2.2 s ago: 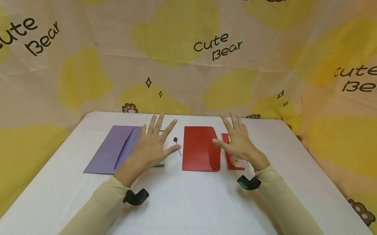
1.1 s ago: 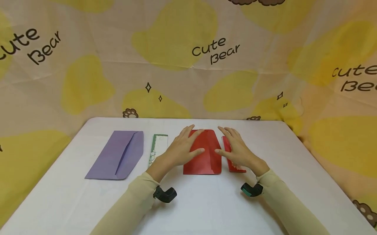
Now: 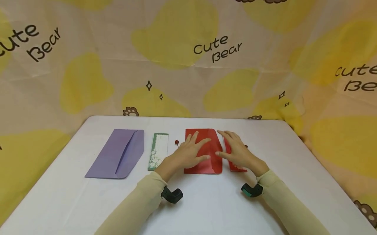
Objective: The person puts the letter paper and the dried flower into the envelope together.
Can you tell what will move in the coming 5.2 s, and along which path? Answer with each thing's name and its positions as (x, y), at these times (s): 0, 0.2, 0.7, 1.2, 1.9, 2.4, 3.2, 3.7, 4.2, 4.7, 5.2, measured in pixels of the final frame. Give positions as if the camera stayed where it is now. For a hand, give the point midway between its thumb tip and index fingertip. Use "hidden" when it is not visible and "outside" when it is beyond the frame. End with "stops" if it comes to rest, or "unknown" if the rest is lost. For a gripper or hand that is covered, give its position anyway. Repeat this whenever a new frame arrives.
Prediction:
left hand: (208, 148) (210, 150) (209, 153) (209, 156) (208, 156) (209, 155) stops
right hand: (215, 143) (215, 143) (214, 144) (213, 149) (212, 152) (213, 153) stops

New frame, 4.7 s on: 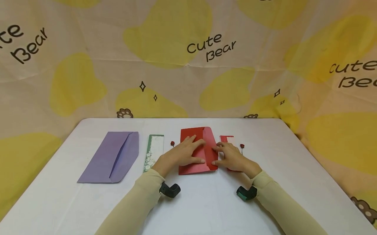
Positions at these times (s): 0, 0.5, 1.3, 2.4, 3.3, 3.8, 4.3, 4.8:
right hand: (210, 155) (210, 155) (219, 146) (230, 144) (230, 151) (230, 157) (229, 162) (228, 162)

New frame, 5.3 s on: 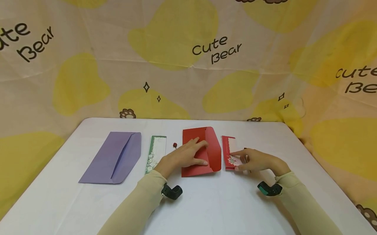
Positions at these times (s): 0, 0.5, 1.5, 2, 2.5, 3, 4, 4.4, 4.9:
red-bordered floral letter paper: (233, 152) (233, 151) (234, 149) (234, 151) (234, 146) (233, 142) (224, 147) (222, 148) (217, 148)
right hand: (231, 163) (233, 161) (236, 151) (235, 150) (236, 147) (235, 144) (226, 149) (224, 149) (219, 149)

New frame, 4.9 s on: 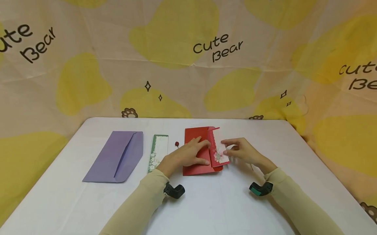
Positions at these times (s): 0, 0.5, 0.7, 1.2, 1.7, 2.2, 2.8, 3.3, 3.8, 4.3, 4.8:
red-bordered floral letter paper: (219, 147) (217, 147) (216, 148) (215, 148) (214, 148) (212, 148) (211, 149) (210, 151) hidden hidden hidden
right hand: (220, 148) (218, 148) (217, 149) (216, 149) (212, 149) (209, 150) (207, 151) (205, 152) stops

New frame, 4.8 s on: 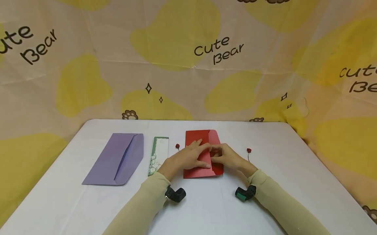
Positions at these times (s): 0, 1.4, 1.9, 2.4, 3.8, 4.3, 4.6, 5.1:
right hand: (206, 156) (208, 151) (213, 149) (222, 148) (242, 144) (245, 145) (246, 149) (248, 156)

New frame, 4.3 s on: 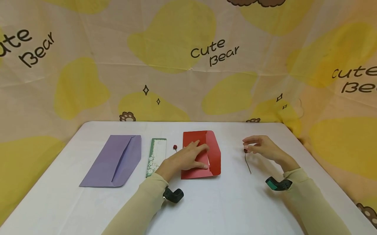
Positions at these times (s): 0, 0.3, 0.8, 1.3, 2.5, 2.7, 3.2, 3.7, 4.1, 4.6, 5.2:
dried red flower: (246, 160) (246, 160) (246, 160) (246, 160) (249, 157) (250, 157) (250, 157) (250, 157) (250, 157) (250, 153) (250, 151)
right hand: (242, 145) (243, 149) (244, 156) (244, 159) (247, 158) (247, 158) (248, 158) (249, 159) (248, 158) (248, 154) (246, 151)

